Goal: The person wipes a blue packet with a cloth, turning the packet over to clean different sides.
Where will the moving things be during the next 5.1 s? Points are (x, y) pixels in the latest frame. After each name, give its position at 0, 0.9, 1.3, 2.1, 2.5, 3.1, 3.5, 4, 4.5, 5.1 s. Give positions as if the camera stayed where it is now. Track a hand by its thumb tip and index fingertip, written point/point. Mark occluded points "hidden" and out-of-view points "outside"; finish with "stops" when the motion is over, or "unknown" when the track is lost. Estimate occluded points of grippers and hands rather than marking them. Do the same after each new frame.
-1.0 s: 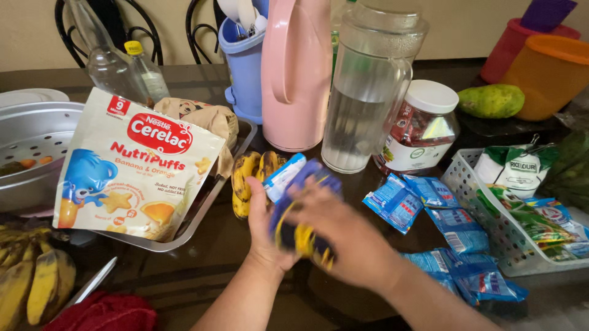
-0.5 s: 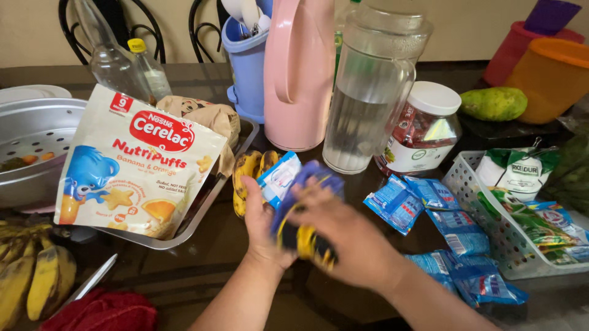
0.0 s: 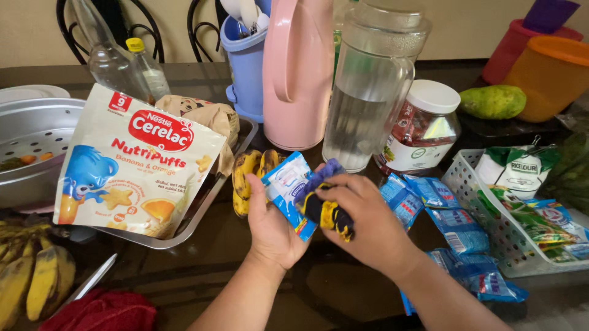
blue and white milk packet: (294, 194) (298, 190) (300, 195) (304, 196) (313, 189) (314, 185) (315, 188) (310, 185) stops
purple, black and yellow cloth: (324, 204) (331, 232) (348, 221) (364, 219) (370, 207) (367, 204) (369, 206) (375, 195) (359, 204) (387, 185)
left hand: (246, 174)/(307, 163) (253, 174)/(308, 163) (256, 172)/(305, 160) (267, 172)/(313, 166) (324, 191)/(328, 179) (320, 185)/(331, 184) (333, 195)/(336, 181) (322, 188)/(324, 177) (326, 191)/(332, 180) (314, 185)/(321, 176)
right hand: (326, 233)/(320, 195) (320, 238)/(315, 206) (330, 211)/(337, 183) (340, 207)/(329, 173) (355, 187)/(356, 170) (367, 170)/(353, 168) (354, 182)/(356, 165) (403, 158)/(376, 156) (349, 186)/(344, 178) (401, 159)/(381, 161)

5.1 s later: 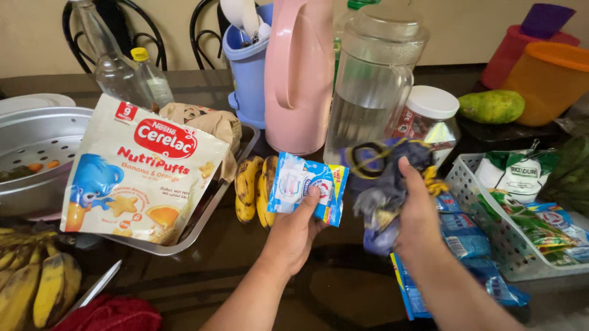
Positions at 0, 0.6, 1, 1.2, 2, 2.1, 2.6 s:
blue and white milk packet: (308, 188) (315, 189) (306, 186) (303, 186) (304, 184) (307, 183) (298, 182)
purple, black and yellow cloth: (385, 188) (366, 204) (347, 208) (347, 211) (354, 208) (359, 205) (344, 254)
left hand: (312, 189)/(319, 181) (320, 193)/(328, 183) (305, 188)/(320, 182) (299, 185)/(317, 178) (277, 182)/(314, 172) (279, 182)/(315, 169) (267, 186)/(307, 175)
right hand: (398, 163)/(379, 165) (366, 175)/(362, 173) (339, 195)/(338, 178) (334, 202)/(334, 184) (338, 198)/(352, 168) (344, 195)/(356, 167) (329, 223)/(334, 211)

